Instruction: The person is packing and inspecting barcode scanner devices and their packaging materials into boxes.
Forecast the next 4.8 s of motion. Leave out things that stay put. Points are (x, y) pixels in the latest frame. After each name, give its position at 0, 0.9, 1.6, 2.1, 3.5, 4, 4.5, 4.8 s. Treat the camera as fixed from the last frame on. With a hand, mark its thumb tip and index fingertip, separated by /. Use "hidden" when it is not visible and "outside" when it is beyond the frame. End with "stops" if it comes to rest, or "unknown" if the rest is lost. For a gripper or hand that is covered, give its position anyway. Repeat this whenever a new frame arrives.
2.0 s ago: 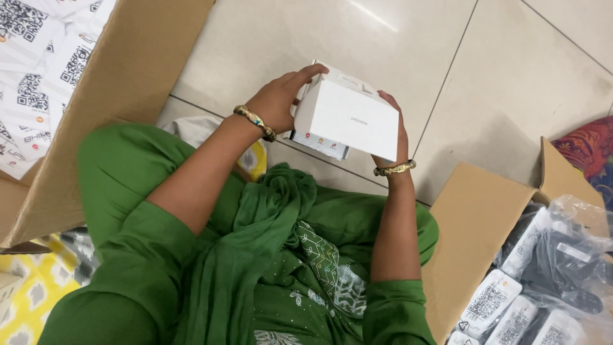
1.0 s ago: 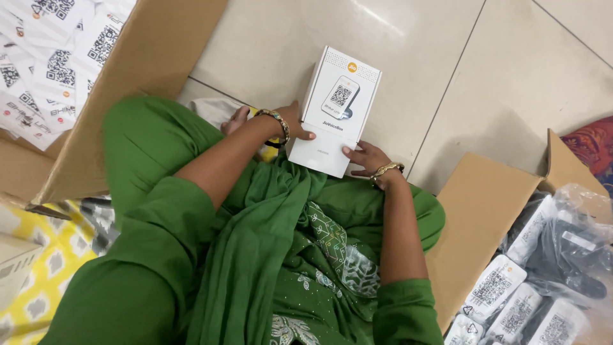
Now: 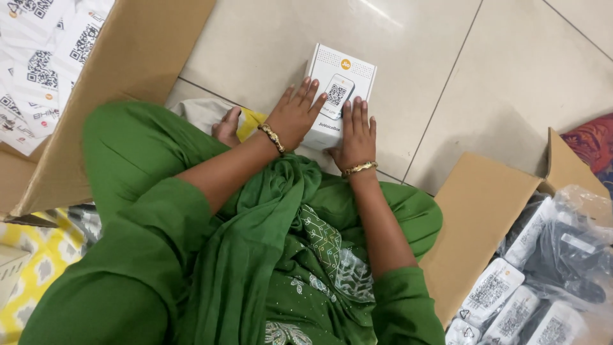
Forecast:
white JioVoiceBox product box: (338, 96) (334, 102) outside hidden hidden hidden hidden hidden
white JioVoiceBox product box: hidden hidden hidden hidden outside outside (365, 77) (356, 84)
left hand: (305, 127)/(323, 93) (302, 141)/(312, 125) outside (298, 67)/(308, 43) outside outside (328, 24)/outside (342, 96)/(317, 83)
right hand: (325, 155)/(348, 103) (337, 148)/(337, 130) (423, 22)/outside (356, 111)/(355, 89) outside (63, 147)/(75, 35) (396, 108)/(401, 95) (374, 120)/(367, 122)

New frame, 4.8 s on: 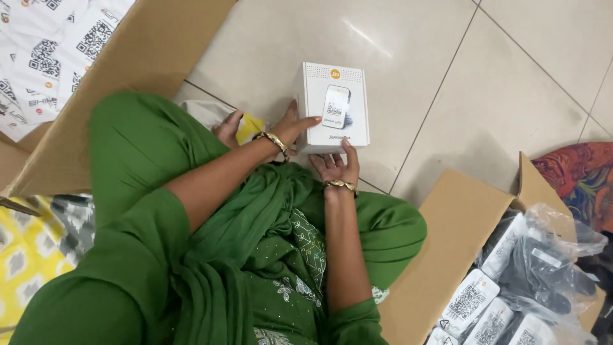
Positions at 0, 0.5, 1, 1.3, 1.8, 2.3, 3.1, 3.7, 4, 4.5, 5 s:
white JioVoiceBox product box: (332, 107) (331, 106) (333, 103) (333, 92) (326, 96) (319, 96) (314, 124) stops
plastic-wrapped black and white QR device: (543, 268) (543, 268) (543, 268) (543, 268) (543, 268) (543, 268) (543, 268) (543, 268) (543, 268) (522, 270) (534, 274)
left hand: (318, 117)/(295, 101) (314, 109)/(299, 95) (294, 120)/(288, 116) (321, 156)/(332, 147) (313, 135)/(316, 122) (309, 138)/(312, 134) (311, 150)/(309, 112) (353, 185)/(355, 156) (488, 271)/(487, 255) (519, 283)/(523, 256) (596, 275)/(561, 289)
right hand: (346, 144)/(340, 144) (336, 140)/(333, 157) (354, 145)/(350, 146) (364, 123)/(359, 125) (392, 88)/(380, 97) (329, 94)/(334, 78) (321, 116)/(318, 98) (446, 240)/(457, 228) outside/(545, 344) (544, 291)/(536, 315) (514, 282)/(584, 315)

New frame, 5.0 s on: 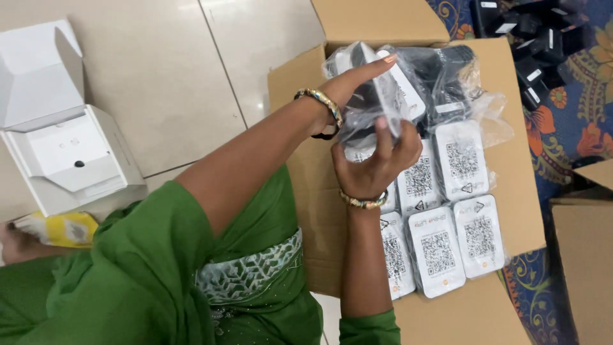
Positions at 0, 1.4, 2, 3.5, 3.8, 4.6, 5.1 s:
plastic-wrapped black and white QR device: (372, 96) (61, 219) outside (22, 132) (17, 140) outside outside
left hand: (389, 59)/(394, 92) outside outside (24, 204)/outside outside outside unknown
right hand: (340, 135)/(394, 122) (14, 200)/(10, 189) outside (19, 181)/(0, 132) outside outside outside

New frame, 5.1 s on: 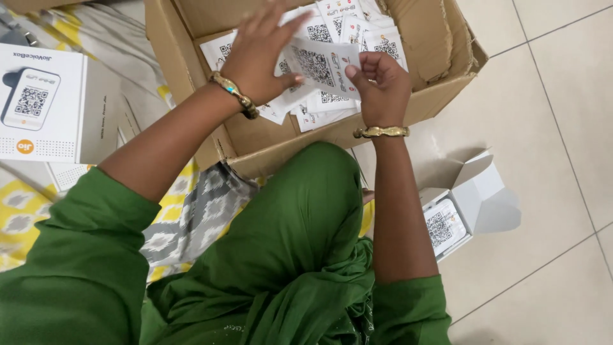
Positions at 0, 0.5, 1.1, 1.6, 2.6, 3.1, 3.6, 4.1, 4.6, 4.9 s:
white JioVoiceBox product box: (447, 220) (447, 220) (447, 220) (447, 220) (448, 240) (450, 244) (428, 242) (428, 230) (417, 229) (430, 229)
white BHIM UPI QR code card: (321, 67) (458, 227) (431, 243) (431, 244) (447, 245) (447, 245) hidden hidden hidden hidden
left hand: (296, 65)/(297, 0) (474, 207)/(492, 220) (405, 270)/(432, 241) (409, 275)/(431, 242) (430, 245)/(459, 201) (427, 239)/(477, 210) (405, 219)/(433, 225) (390, 252)/(373, 226) (383, 240)/(376, 210) (394, 229)/(424, 216)
right hand: (350, 68)/(358, 59) (498, 233)/(508, 222) (428, 270)/(441, 268) (500, 250)/(474, 244) (486, 268)/(502, 252) (479, 269)/(498, 253) (434, 294)/(450, 266) (409, 274)/(404, 268) (395, 275)/(400, 263) (405, 270)/(451, 247)

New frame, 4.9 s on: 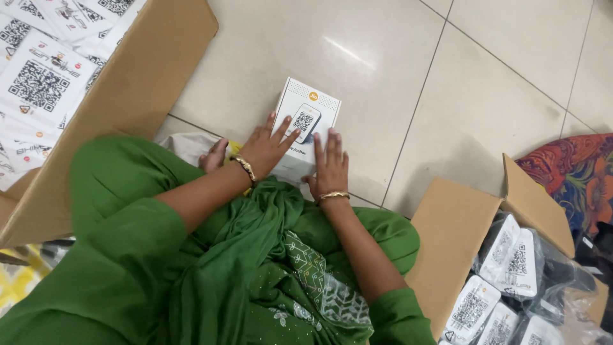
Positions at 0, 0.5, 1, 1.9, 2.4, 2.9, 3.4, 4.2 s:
white JioVoiceBox product box: (303, 127) (335, 84) hidden hidden hidden hidden hidden hidden
white JioVoiceBox product box: hidden hidden hidden outside outside outside (206, 116) (337, 119)
left hand: (272, 151)/(286, 120) (304, 108)/(316, 97) (299, 101)/(305, 87) outside outside outside (96, 84)/(96, 7) (319, 108)/(305, 80)
right hand: (306, 178)/(319, 131) (333, 130)/(322, 111) (354, 113)/(353, 101) outside outside outside (290, 138)/(285, 96) (348, 146)/(337, 162)

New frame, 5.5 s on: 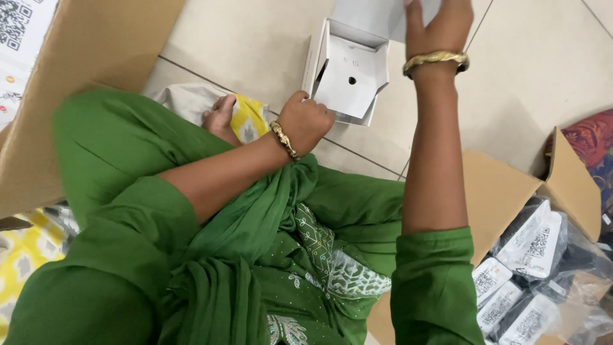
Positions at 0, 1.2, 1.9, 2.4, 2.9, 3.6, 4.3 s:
white JioVoiceBox product box: (347, 75) (359, 186) stops
plastic-wrapped black and white QR device: hidden outside outside outside (487, 339) (311, 78) (324, 64)
left hand: (323, 122)/(322, 123) (305, 128)/(314, 127) outside/(527, 340) outside (495, 317)/(505, 285) (285, 120)/(278, 106) (294, 97)/(309, 39)
right hand: outside (357, 98)/(347, 74) outside outside outside (310, 31)/(309, 28) (311, 122)/(347, 47)

